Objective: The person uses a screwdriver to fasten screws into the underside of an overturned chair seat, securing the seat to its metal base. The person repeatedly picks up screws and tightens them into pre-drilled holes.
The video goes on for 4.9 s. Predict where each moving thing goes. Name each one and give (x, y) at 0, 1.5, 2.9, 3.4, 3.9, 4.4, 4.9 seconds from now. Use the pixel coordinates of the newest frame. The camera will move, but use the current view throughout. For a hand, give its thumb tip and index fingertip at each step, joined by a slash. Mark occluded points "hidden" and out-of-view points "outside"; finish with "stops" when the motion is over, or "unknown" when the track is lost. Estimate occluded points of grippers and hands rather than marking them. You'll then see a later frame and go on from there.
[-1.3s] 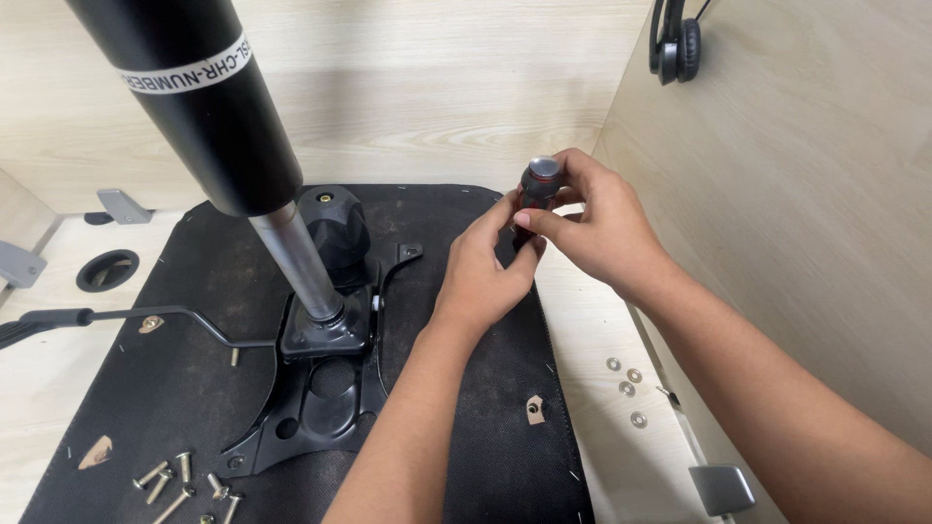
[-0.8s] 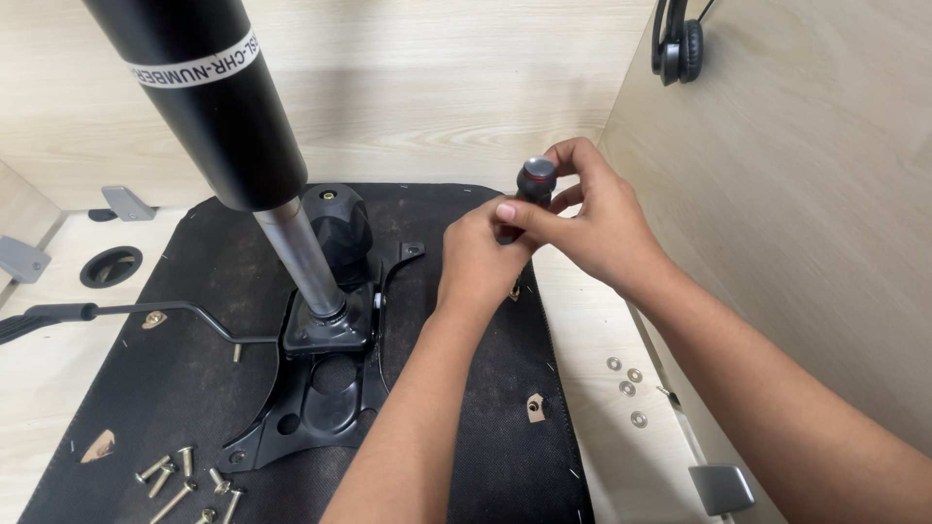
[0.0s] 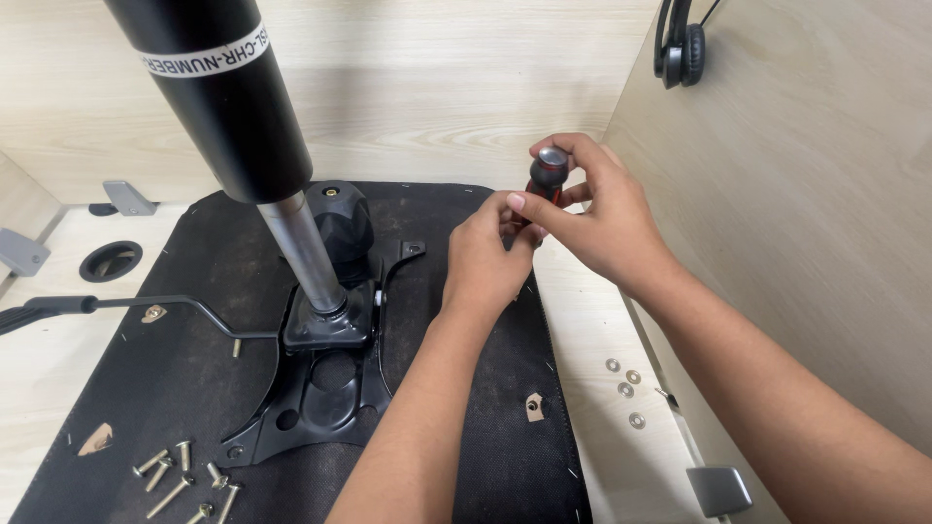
left hand: (538, 229)/(533, 209) (554, 232)/(535, 218) (544, 229)/(531, 216) (526, 224)/(532, 194) (538, 222)/(539, 192) (552, 224)/(543, 193) (544, 225)/(532, 198)
right hand: (514, 199)/(538, 154) (527, 199)/(543, 167) (524, 201)/(549, 152) (536, 199)/(542, 155) (528, 195)/(568, 154) (524, 197)/(542, 167) (541, 201)/(551, 155)

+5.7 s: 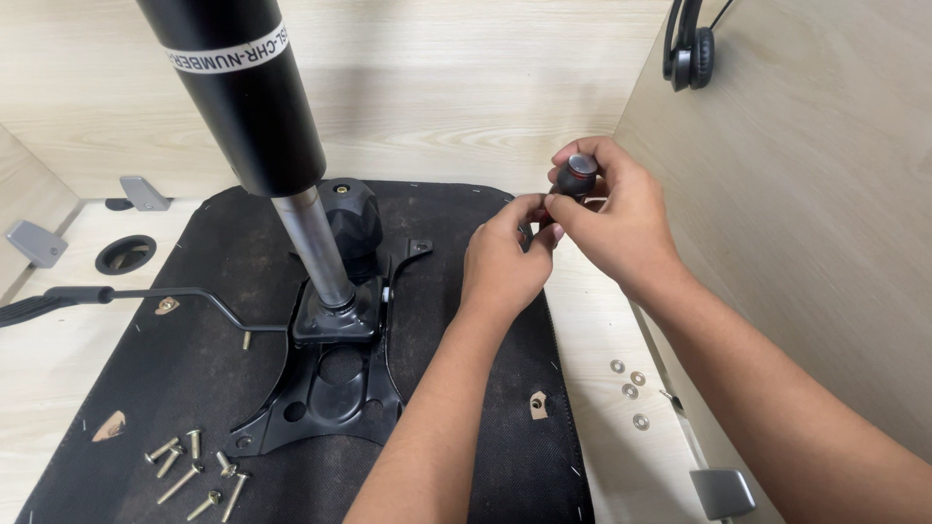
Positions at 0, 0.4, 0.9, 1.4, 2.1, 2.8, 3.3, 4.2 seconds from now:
right hand: (554, 200)/(558, 164) (536, 199)/(577, 157) (530, 198)/(550, 166) (540, 199)/(563, 165) (544, 204)/(561, 164) (541, 199)/(563, 151) (543, 199)/(575, 153) (539, 197)/(582, 160)

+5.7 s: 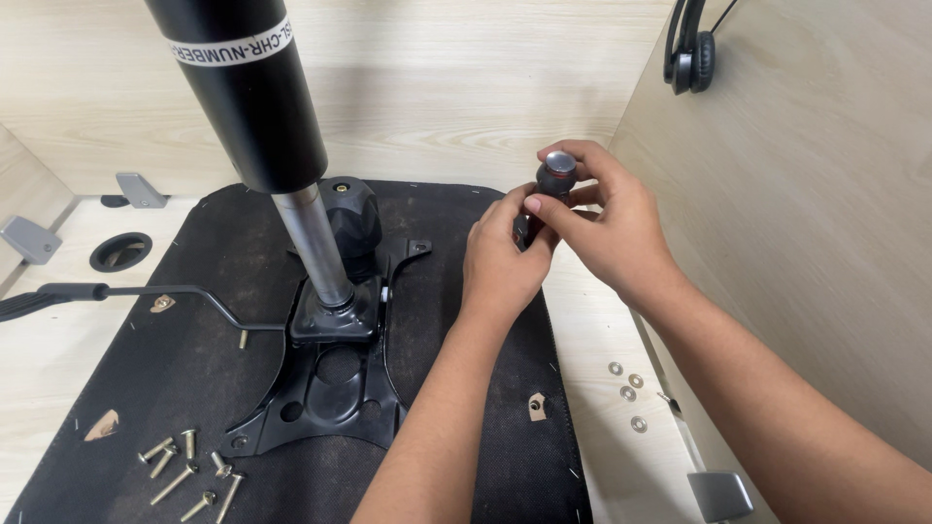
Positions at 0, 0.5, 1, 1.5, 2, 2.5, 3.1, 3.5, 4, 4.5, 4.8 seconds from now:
left hand: (556, 221)/(540, 185) (540, 225)/(535, 199) (556, 218)/(545, 194) (559, 228)/(556, 191) (561, 230)/(549, 204) (552, 234)/(543, 210) (549, 230)/(539, 213) (559, 240)/(542, 208) (545, 230)/(540, 204) (559, 235)/(545, 198) (541, 229)/(534, 203)
right hand: (531, 205)/(546, 159) (534, 197)/(559, 156) (543, 197)/(565, 160) (538, 200)/(564, 157) (538, 200)/(558, 170) (524, 208)/(556, 163) (533, 205)/(558, 174) (518, 215)/(552, 175) (530, 210)/(552, 160) (531, 211)/(567, 175) (541, 211)/(556, 160)

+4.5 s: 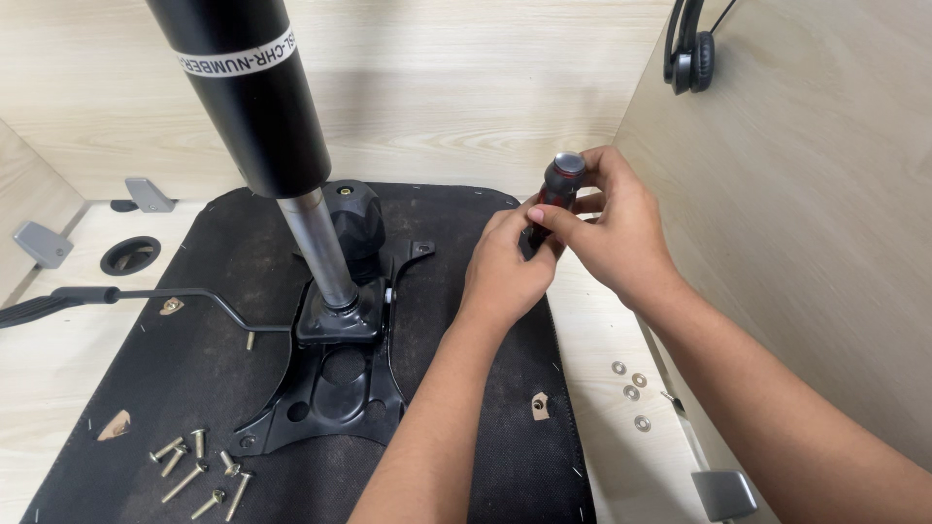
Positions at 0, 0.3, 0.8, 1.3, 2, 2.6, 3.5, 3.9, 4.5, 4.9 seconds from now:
left hand: (559, 235)/(545, 199) (542, 229)/(535, 204) (558, 241)/(541, 205) (544, 236)/(524, 223) (533, 225)/(528, 196) (540, 224)/(531, 205) (558, 219)/(546, 196) (554, 210)/(556, 185) (559, 212)/(555, 188) (565, 230)/(545, 211)
right hand: (531, 211)/(566, 175) (541, 211)/(556, 161) (536, 211)/(551, 175) (520, 220)/(552, 167) (533, 207)/(554, 147) (553, 193)/(561, 145) (542, 197)/(564, 144) (554, 194)/(576, 139) (545, 197)/(573, 142) (532, 202)/(549, 157)

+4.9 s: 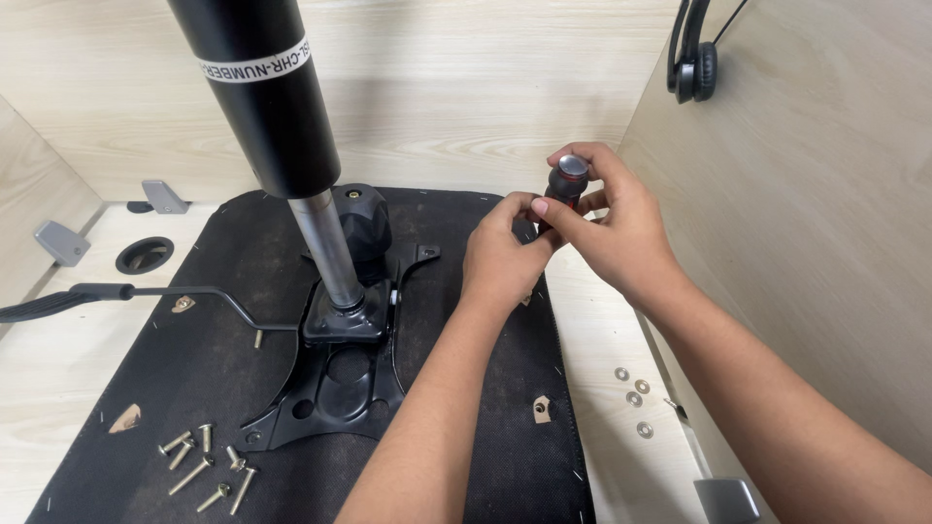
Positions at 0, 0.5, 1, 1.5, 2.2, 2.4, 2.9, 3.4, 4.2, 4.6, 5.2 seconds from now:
left hand: (568, 234)/(548, 216) (559, 233)/(540, 213) (563, 223)/(556, 197) (566, 230)/(555, 194) (566, 231)/(566, 190) (561, 233)/(553, 205) (562, 235)/(560, 201) (566, 232)/(553, 207) (568, 236)/(555, 209) (553, 233)/(550, 205) (560, 231)/(561, 207)
right hand: (535, 207)/(552, 163) (537, 209)/(572, 161) (554, 205)/(570, 149) (539, 215)/(576, 164) (544, 205)/(585, 155) (549, 200)/(569, 157) (543, 205)/(584, 153) (536, 206)/(563, 169) (534, 211)/(565, 178) (545, 201)/(591, 158) (555, 204)/(581, 164)

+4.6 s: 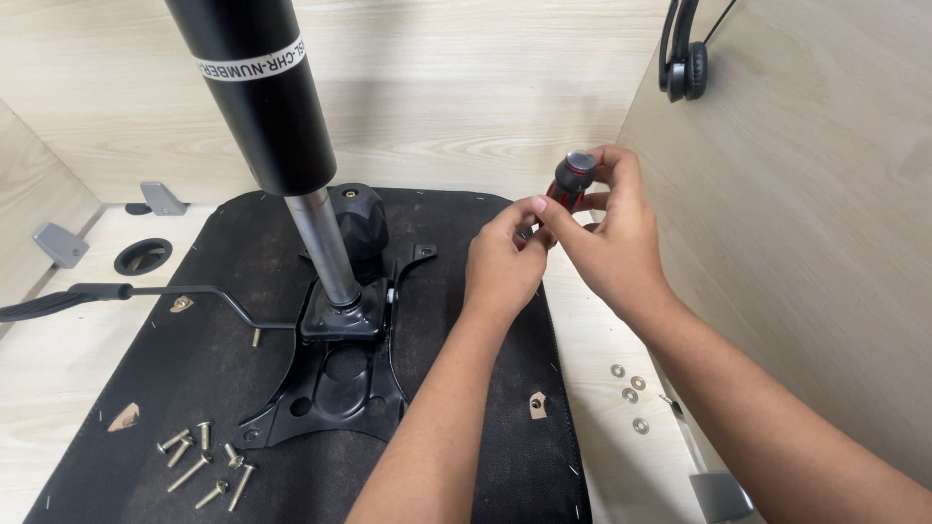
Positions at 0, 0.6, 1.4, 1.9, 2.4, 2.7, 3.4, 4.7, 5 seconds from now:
left hand: (549, 233)/(546, 205) (556, 231)/(556, 207) (553, 233)/(552, 201) (552, 235)/(547, 212) (557, 222)/(551, 189) (568, 230)/(556, 206) (559, 233)/(555, 209) (550, 223)/(553, 198) (552, 228)/(536, 203)
right hand: (541, 201)/(585, 159) (551, 203)/(575, 164) (548, 210)/(571, 164) (525, 210)/(560, 155) (552, 207)/(569, 157) (530, 203)/(558, 172) (513, 220)/(553, 171) (539, 215)/(565, 164) (525, 213)/(571, 169)

